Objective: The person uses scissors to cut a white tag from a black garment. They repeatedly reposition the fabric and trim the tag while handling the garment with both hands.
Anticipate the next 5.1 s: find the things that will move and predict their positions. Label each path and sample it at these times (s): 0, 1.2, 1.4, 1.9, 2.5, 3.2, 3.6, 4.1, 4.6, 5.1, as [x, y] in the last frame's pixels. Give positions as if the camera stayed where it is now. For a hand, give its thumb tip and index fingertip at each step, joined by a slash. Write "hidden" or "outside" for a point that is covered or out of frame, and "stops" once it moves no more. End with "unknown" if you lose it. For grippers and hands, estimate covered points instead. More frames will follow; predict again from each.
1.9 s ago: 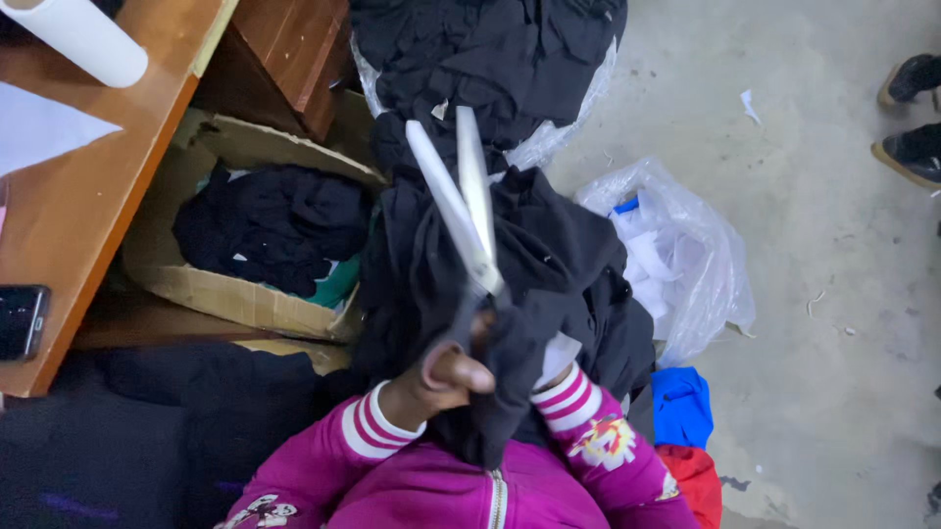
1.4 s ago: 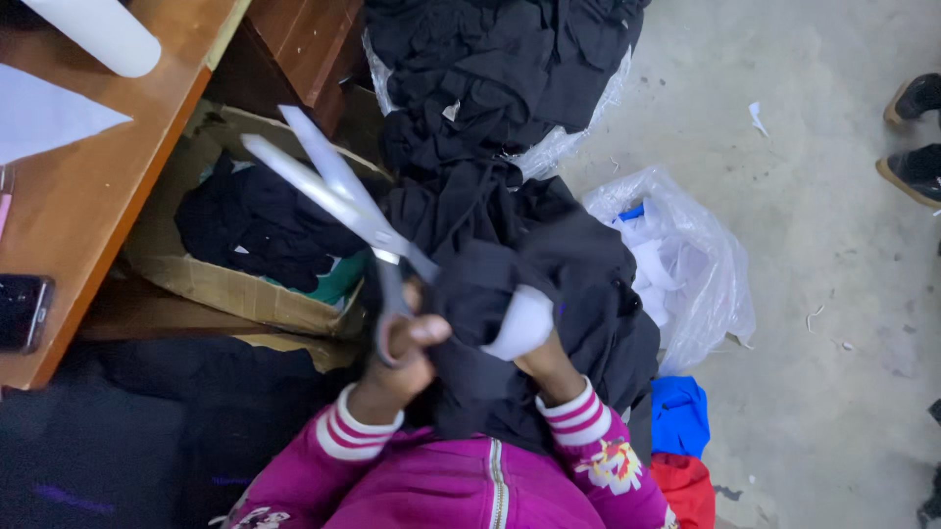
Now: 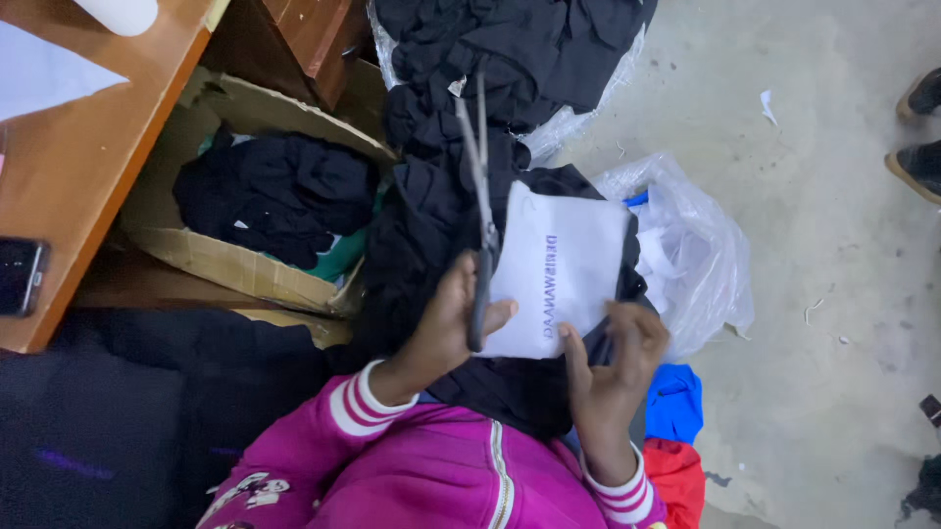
large black-handled scissors: [487, 235] [447, 381] [474, 367] [488, 363] [492, 294] [542, 225] [422, 169] [448, 290] [443, 274] [463, 337]
black garment with purple embroidery: [485, 287] [476, 277] [472, 278] [474, 270] [484, 255] [547, 268] [530, 275] [495, 254] [495, 264] [478, 276]
white backing piece: [588, 272] [576, 281] [567, 283] [571, 303] [554, 316] [662, 266] hidden hidden hidden hidden
white backing piece: [518, 272] hidden hidden hidden hidden [513, 302] [528, 238] [540, 311] [521, 252] [574, 254]
left hand: [516, 314]/[503, 282] [418, 441]/[411, 428] [451, 437]/[440, 418] [482, 421]/[468, 417] [490, 372]/[488, 389] [532, 260]/[527, 236] [489, 241]/[475, 242] [500, 363]/[487, 343] [479, 303]/[458, 267] [445, 385]/[430, 366]
right hand: [569, 332]/[606, 318] [546, 335]/[577, 299] [524, 346]/[526, 319] [519, 370]/[531, 343] [518, 384]/[512, 363] [669, 280]/[650, 288] [686, 326]/[630, 315] [634, 296]/[627, 314] [493, 304]/[508, 292] [568, 288]/[552, 301]

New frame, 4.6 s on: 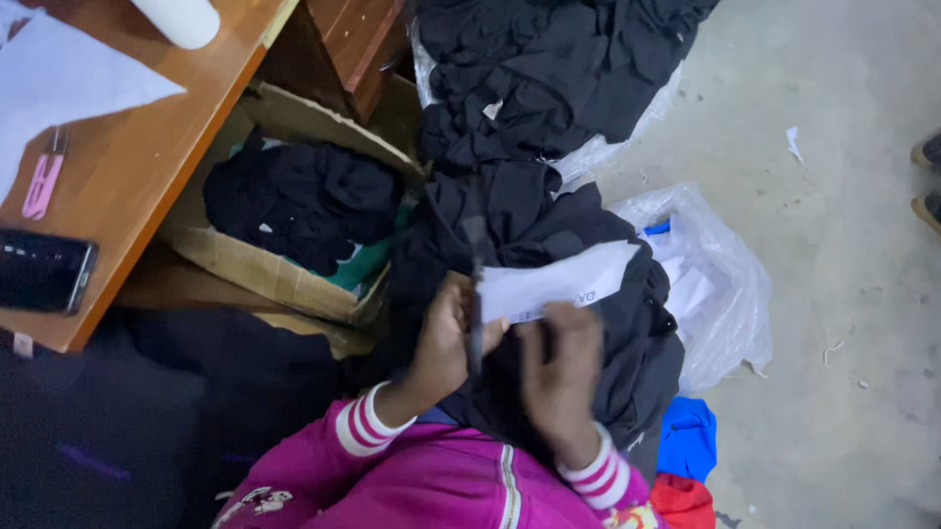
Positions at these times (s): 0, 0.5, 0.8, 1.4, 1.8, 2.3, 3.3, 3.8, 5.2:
large black-handled scissors: [476, 301] [494, 365] [490, 375] [505, 355] [485, 355] [492, 358] [506, 355] [516, 351] [469, 251]
black garment with purple embroidery: [529, 294] [511, 305] [507, 300] [505, 295] [511, 293] [518, 282] [524, 280] [521, 287] [298, 205]
white backing piece: [556, 284] [609, 288] [620, 287] [597, 306] [606, 354] [596, 365] [543, 395] [524, 375] hidden
left hand: [512, 332]/[491, 294] [475, 414]/[459, 392] [452, 425]/[444, 405] [470, 395]/[463, 385] [423, 377]/[436, 369] [432, 387]/[443, 371] [484, 378]/[457, 358] [454, 391]/[457, 376] [476, 306]/[458, 292]
right hand: [526, 334]/[544, 324] [602, 322]/[585, 334] [625, 320]/[610, 305] [576, 348]/[590, 316] [650, 369]/[663, 331] [615, 369]/[642, 331] [586, 406]/[593, 394] [530, 397]/[530, 390] [711, 304]/[703, 320]

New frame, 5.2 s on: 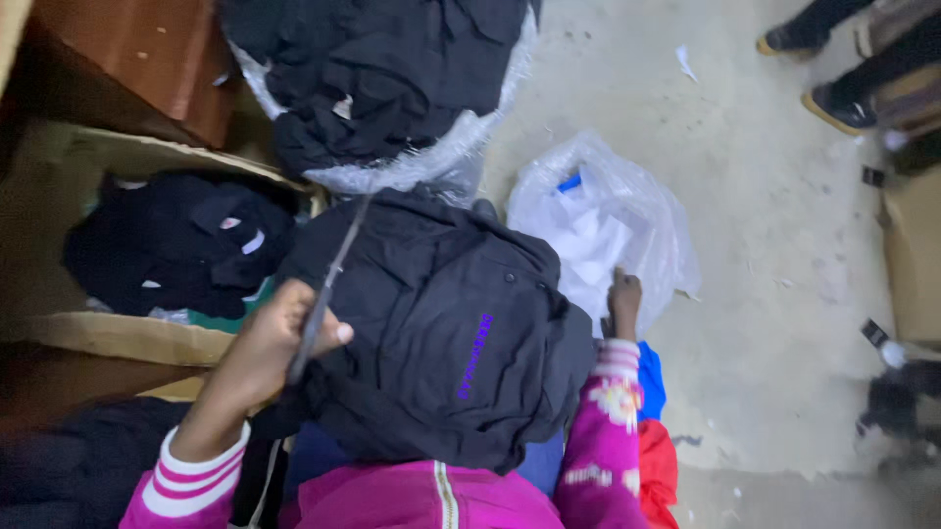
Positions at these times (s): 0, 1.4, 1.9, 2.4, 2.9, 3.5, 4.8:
large black-handled scissors: [331, 279] [264, 244] [422, 322] [304, 255] [351, 278] [388, 459] [402, 401]
black garment with purple embroidery: [434, 323] [424, 321] [366, 334] [408, 322] [382, 344] [386, 329] [360, 320]
white backing piece: hidden [382, 364] [458, 294] [379, 322] [408, 348] [487, 331] [454, 384]
left hand: [350, 340]/[330, 327] [328, 305]/[314, 290] [436, 399]/[418, 364] [339, 309]/[327, 307] [402, 363]/[384, 340] [367, 526]/[354, 507] [388, 471]/[383, 457]
right hand: [620, 260]/[618, 275] [403, 393]/[385, 385] [452, 326]/[454, 309] [501, 301]/[497, 288] [371, 450]/[402, 366] [487, 376]/[479, 357] [428, 435]/[421, 407]

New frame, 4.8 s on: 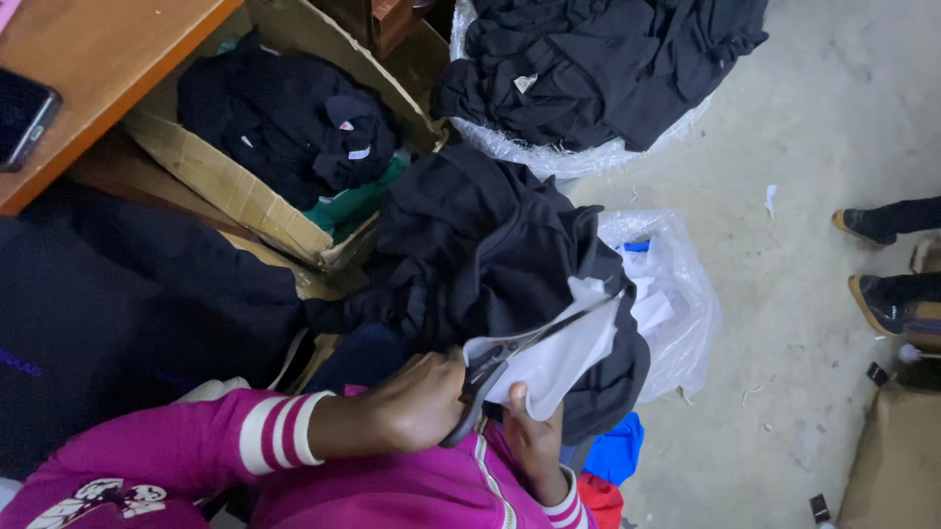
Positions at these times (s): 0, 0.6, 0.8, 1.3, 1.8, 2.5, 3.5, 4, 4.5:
large black-handled scissors: [503, 350] [503, 341] [499, 361] [519, 366] [548, 333] [547, 220] [451, 186] [484, 257] [566, 297]
black garment with purple embroidery: [493, 264] [500, 254] [505, 255] [511, 253] [526, 256] [580, 304] [551, 313] [520, 296] [542, 294]
white backing piece: [556, 357] [540, 376] [551, 390] [550, 400] [555, 397] [652, 324] hidden hidden hidden
white backing piece: hidden hidden hidden hidden hidden [538, 290] [575, 267] [546, 268] [607, 259]
left hand: [468, 402]/[462, 389] [449, 392]/[450, 365] [454, 414]/[447, 390] [463, 417]/[463, 399] [511, 373]/[495, 366] [541, 280]/[531, 230] [534, 270]/[515, 262] [514, 329]/[506, 306] [531, 348]/[524, 311]
right hand: [520, 389]/[514, 363] [588, 347]/[608, 336] [622, 345]/[617, 331] [606, 366]/[608, 334] [608, 369]/[595, 338] [691, 330]/[674, 350] [603, 301]/[613, 290] [589, 261]/[617, 246] [533, 339]/[533, 326]

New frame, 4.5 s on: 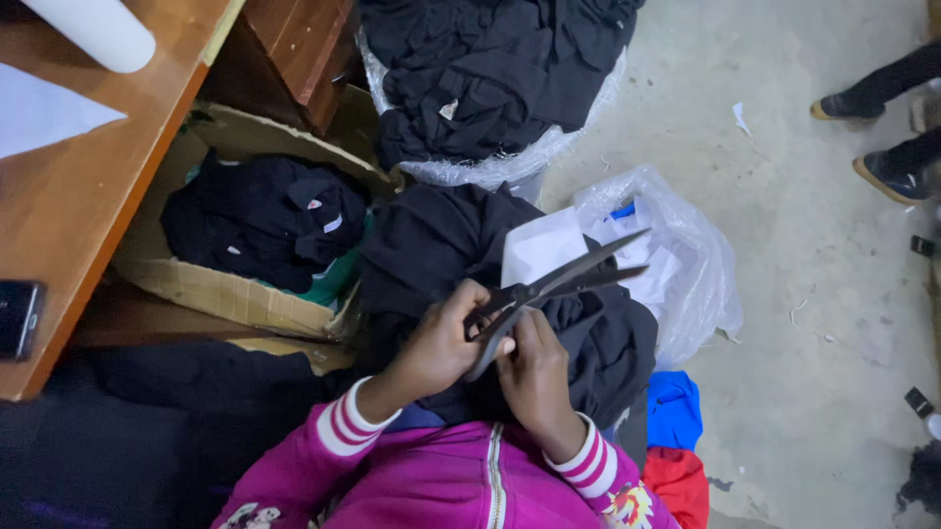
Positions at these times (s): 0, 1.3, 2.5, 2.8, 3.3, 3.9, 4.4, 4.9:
large black-handled scissors: [525, 295] [485, 346] [495, 364] [500, 356] [489, 357] [558, 287] [259, 143] [448, 278]
black garment with purple embroidery: [500, 301] [488, 294] [482, 283] [482, 284] [495, 288] [484, 268] [270, 204] [275, 220]
white backing piece: [541, 250] [593, 310] [586, 348] [576, 362] [519, 360] [588, 341] [675, 293] hidden
left hand: [509, 353]/[493, 321] [435, 383]/[438, 367] [448, 405]/[447, 401] [454, 397]/[458, 386] [437, 393]/[444, 371] [519, 303]/[523, 284] [219, 212]/[199, 185] [453, 331]/[439, 311]
right hand: [498, 346]/[502, 333] [555, 346]/[562, 336] [568, 372]/[584, 331] [550, 389]/[556, 360] [546, 376]/[540, 367] [638, 338]/[639, 350] [679, 322]/[714, 309] [679, 293]/[650, 295]

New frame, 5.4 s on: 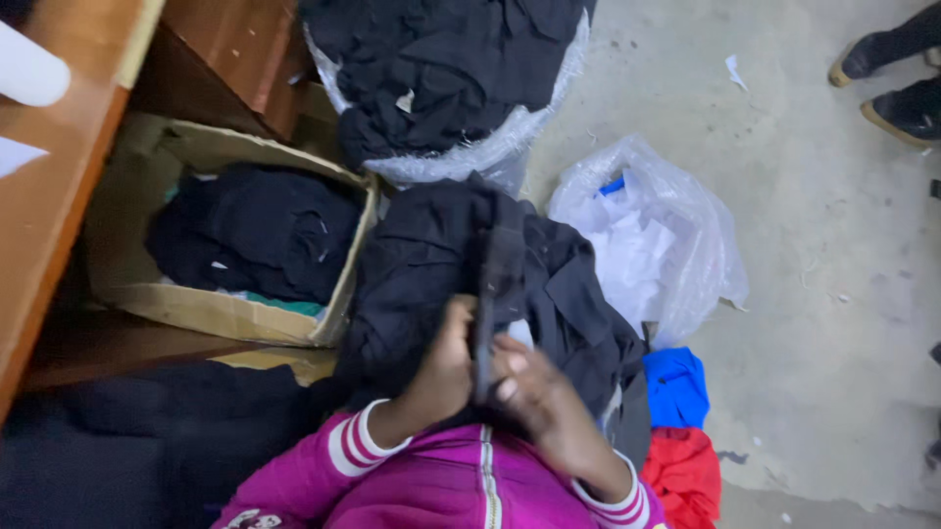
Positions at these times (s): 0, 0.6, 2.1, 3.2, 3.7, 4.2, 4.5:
large black-handled scissors: [484, 309] [395, 285] [442, 255] [425, 399] [455, 375] [469, 387] [461, 385]
black garment with purple embroidery: [485, 301] [486, 304] [456, 295] [450, 294] [436, 286] [444, 283] [445, 288]
white backing with purple lettering: hidden [481, 376] [489, 291] [535, 291] [532, 302] [565, 297] [555, 312]
left hand: [519, 368]/[493, 323] [461, 379]/[454, 322] [459, 304]/[444, 278] [403, 472]/[389, 464] [450, 438]/[435, 427] [435, 458]/[435, 438] [446, 443]/[438, 429]
right hand: [506, 395]/[488, 360] [498, 319]/[480, 297] [542, 318]/[554, 328] [518, 340]/[533, 306] [503, 378]/[505, 353] [533, 380]/[540, 361] [523, 375]/[538, 341]

